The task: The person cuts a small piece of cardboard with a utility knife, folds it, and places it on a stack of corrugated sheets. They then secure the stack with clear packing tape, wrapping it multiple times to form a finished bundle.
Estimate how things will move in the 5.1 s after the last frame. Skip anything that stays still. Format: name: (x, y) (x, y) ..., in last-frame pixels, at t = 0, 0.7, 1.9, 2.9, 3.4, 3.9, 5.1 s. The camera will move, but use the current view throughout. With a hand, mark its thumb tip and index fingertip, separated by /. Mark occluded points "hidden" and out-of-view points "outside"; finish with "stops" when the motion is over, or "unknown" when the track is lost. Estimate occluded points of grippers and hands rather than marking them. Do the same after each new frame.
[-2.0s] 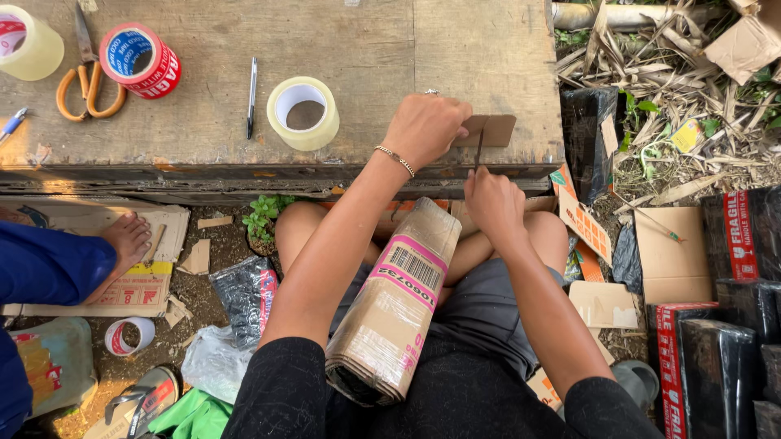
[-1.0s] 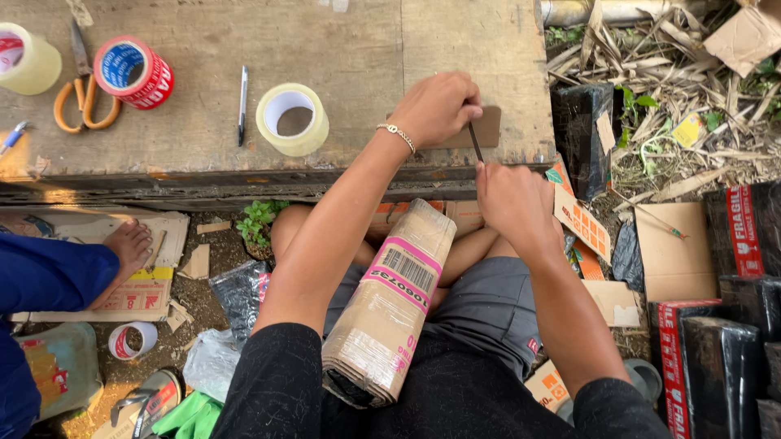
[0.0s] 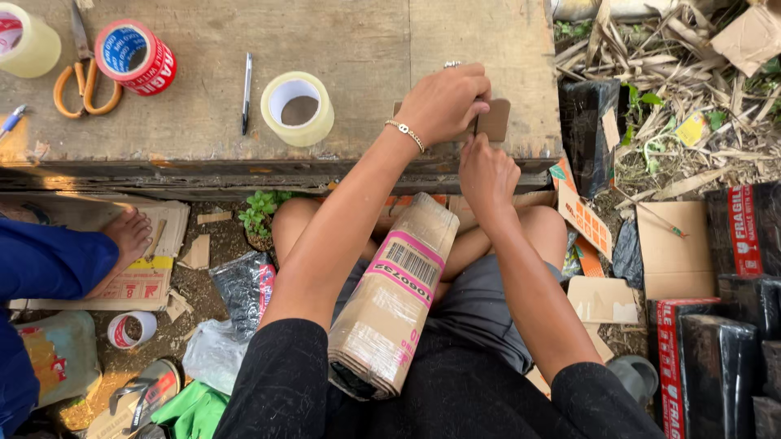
small brown cardboard square: (461, 122) (458, 127) (454, 131) (450, 138) (447, 136) stops
thin metal knife blade: (475, 128) (470, 155) (470, 141) (467, 149) (467, 148) (459, 179) (468, 164)
left hand: (485, 110)/(478, 106) (485, 115)/(478, 111) (478, 125)/(470, 120) (472, 137)/(470, 124) (474, 138)/(469, 125) (473, 131)/(471, 119) (476, 130)/(471, 118)
right hand: (469, 141)/(477, 157) (463, 171)/(473, 186) (467, 146)/(475, 166) (464, 154)/(474, 168) (460, 158)/(469, 171) (453, 197)/(462, 213) (470, 184)/(478, 197)

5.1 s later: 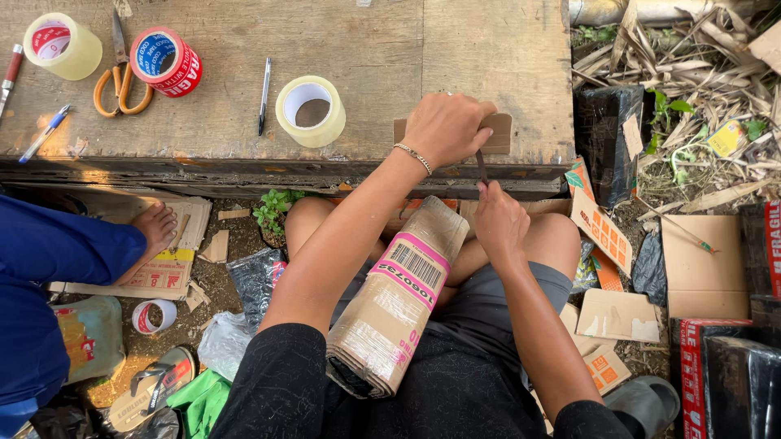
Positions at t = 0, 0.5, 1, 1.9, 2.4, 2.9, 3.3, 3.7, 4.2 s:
left hand: (488, 131)/(482, 119) (487, 131)/(480, 118) (488, 131)/(475, 123) (484, 139)/(478, 125) (476, 143)/(474, 129) (477, 142)/(473, 129) (477, 140)/(475, 128) (475, 143)/(473, 131) (474, 142)/(480, 127)
right hand: (482, 186)/(490, 200) (481, 192)/(488, 205) (474, 183)/(481, 198) (467, 152)/(478, 163) (468, 157)/(477, 176) (467, 163)/(476, 180) (467, 161)/(477, 175) (473, 160)/(479, 170) (465, 159)/(475, 175)

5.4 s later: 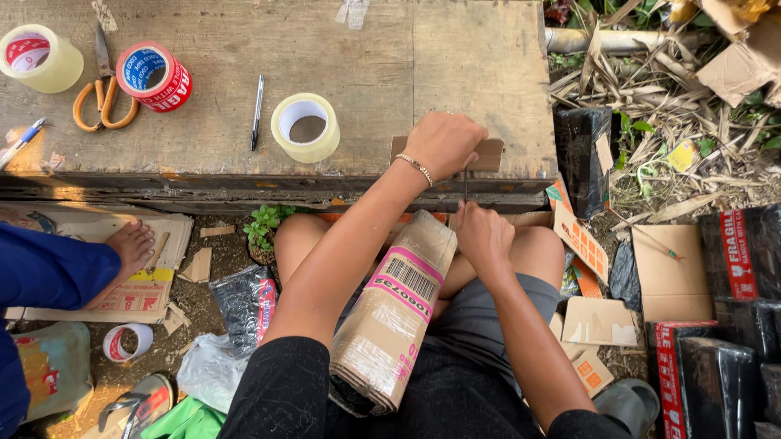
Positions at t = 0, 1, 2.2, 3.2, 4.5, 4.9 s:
small brown cardboard square: (448, 154) (445, 153) (449, 160) (448, 157) (456, 142) (429, 137)
thin metal knife blade: (466, 185) (475, 204) hidden (463, 194) (650, 268) (591, 228)
narrow cardboard offcut: hidden hidden hidden hidden (606, 225) (619, 253)
left hand: (470, 158)/(472, 145) (472, 156)/(475, 140) (476, 168)/(472, 155) (478, 163)/(472, 151) (467, 144)/(459, 137) (401, 103)/(414, 98)
right hand: (461, 202)/(471, 218) (466, 224)/(475, 239) (461, 184)/(471, 195) (456, 218)/(467, 228) (629, 253)/(609, 236) (567, 220)/(544, 210)

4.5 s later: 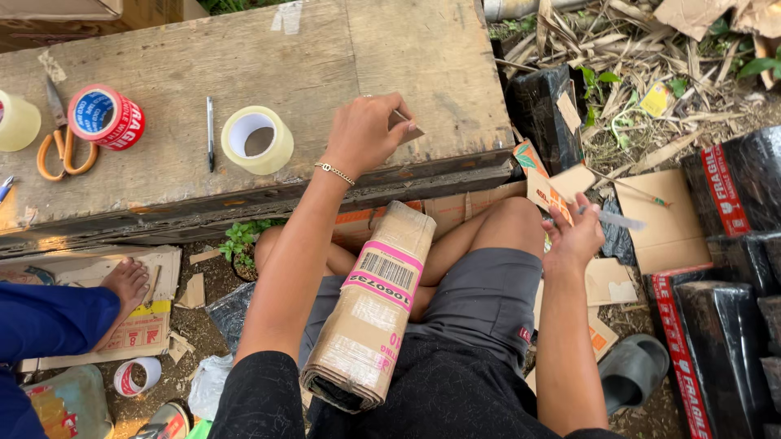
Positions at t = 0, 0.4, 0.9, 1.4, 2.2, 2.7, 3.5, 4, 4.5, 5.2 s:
small brown cardboard square: (400, 127) (382, 126) (371, 138) (367, 141) (365, 149) (472, 127) (477, 178) (468, 202) (442, 234) (390, 219)
thin metal knife blade: (616, 219) (553, 189) (459, 166) (451, 138) (432, 135) stops
cardboard-wrapped parcel with pink barcode label: (372, 305) (372, 305) (372, 305) (372, 305) (374, 300) (415, 269) (405, 242) (395, 228) (394, 231) (369, 245)
narrow cardboard offcut: (571, 184) (591, 211) stops
left hand: (412, 126)/(403, 121) (347, 97)/(360, 89) (352, 133)/(335, 88) (319, 222)/(336, 196) (324, 377)/(359, 328) (387, 322)/(397, 225) (416, 295)/(330, 200) (413, 281)/(336, 190) (412, 276)/(336, 188) (413, 284)/(332, 194)
right hand: (598, 208)/(578, 195) (532, 185)/(509, 180) (440, 182)/(434, 203) (451, 155)/(471, 172) (401, 175)/(387, 158) (518, 139)/(526, 116) (472, 133)/(455, 128) (481, 146)/(475, 135) (464, 179)/(459, 164) (415, 270)/(409, 231)

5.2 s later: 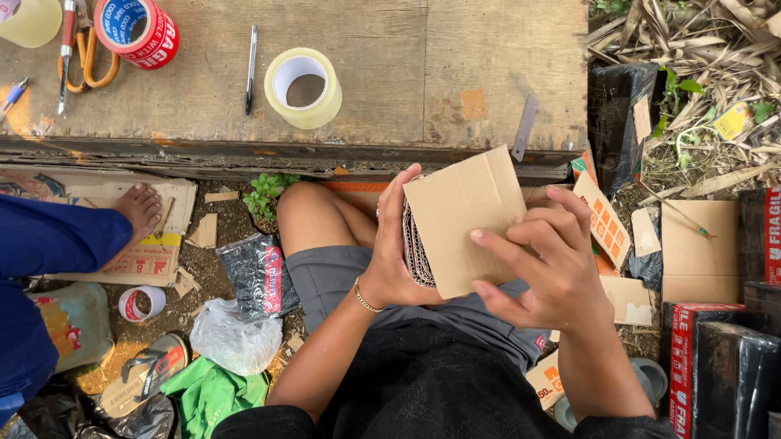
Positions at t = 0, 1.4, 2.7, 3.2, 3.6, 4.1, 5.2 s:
small brown cardboard square: (467, 222) (474, 220) (475, 227) (472, 220) (456, 188) (450, 183) (462, 194)
cardboard-wrapped parcel with pink barcode label: (421, 234) (430, 227) (429, 229) (430, 216) hidden hidden (400, 198)
left hand: (463, 289)/(402, 175) (471, 285)/(451, 205) (472, 290)/(454, 215) (471, 282)/(456, 201) (451, 251)/(423, 172) (445, 249)/(415, 166) (454, 254)/(427, 171)
right hand: (476, 281)/(481, 237) (473, 291)/(461, 205) (472, 293)/(472, 207) (464, 290)/(467, 206) (605, 205)/(576, 137) (500, 231)/(502, 171) (454, 251)/(500, 183)

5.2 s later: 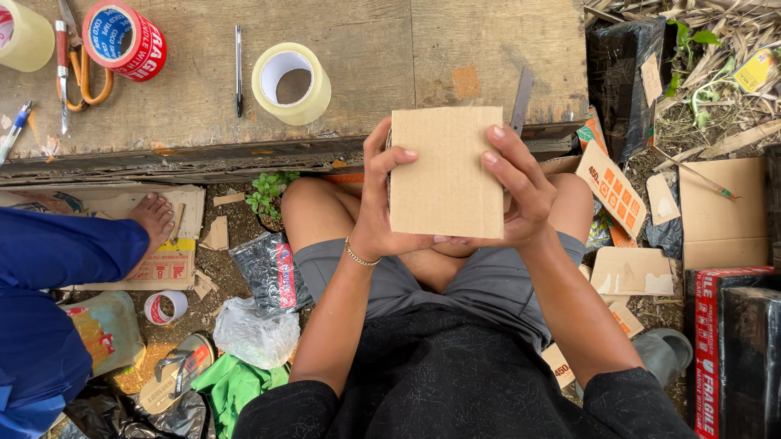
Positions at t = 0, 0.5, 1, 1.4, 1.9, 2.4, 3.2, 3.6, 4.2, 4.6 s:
small brown cardboard square: (447, 172) (456, 170) (461, 178) (466, 181) (468, 181) (467, 196) (470, 182) (461, 181) (458, 178) (463, 184)
cardboard-wrapped parcel with pink barcode label: (390, 183) (399, 174) (409, 193) (413, 189) (415, 188) (414, 203) (412, 202) (404, 191) (404, 198) (406, 204)
left hand: (447, 234)/(410, 152) (455, 230)/(420, 159) (458, 241)/(418, 157) (462, 237)/(424, 164) (461, 242)/(427, 161) (460, 252)/(428, 172) (458, 258)/(427, 157) (453, 239)/(417, 159) (451, 237)/(415, 162) (454, 244)/(420, 171)
right hand: (447, 231)/(486, 156) (456, 229)/(497, 152) (468, 246)/(500, 164) (475, 251)/(506, 163) (473, 242)/(506, 165) (588, 217)/(511, 177) (489, 126)/(476, 120) (474, 128)/(462, 119) (474, 124)/(462, 114) (478, 128)/(465, 121)

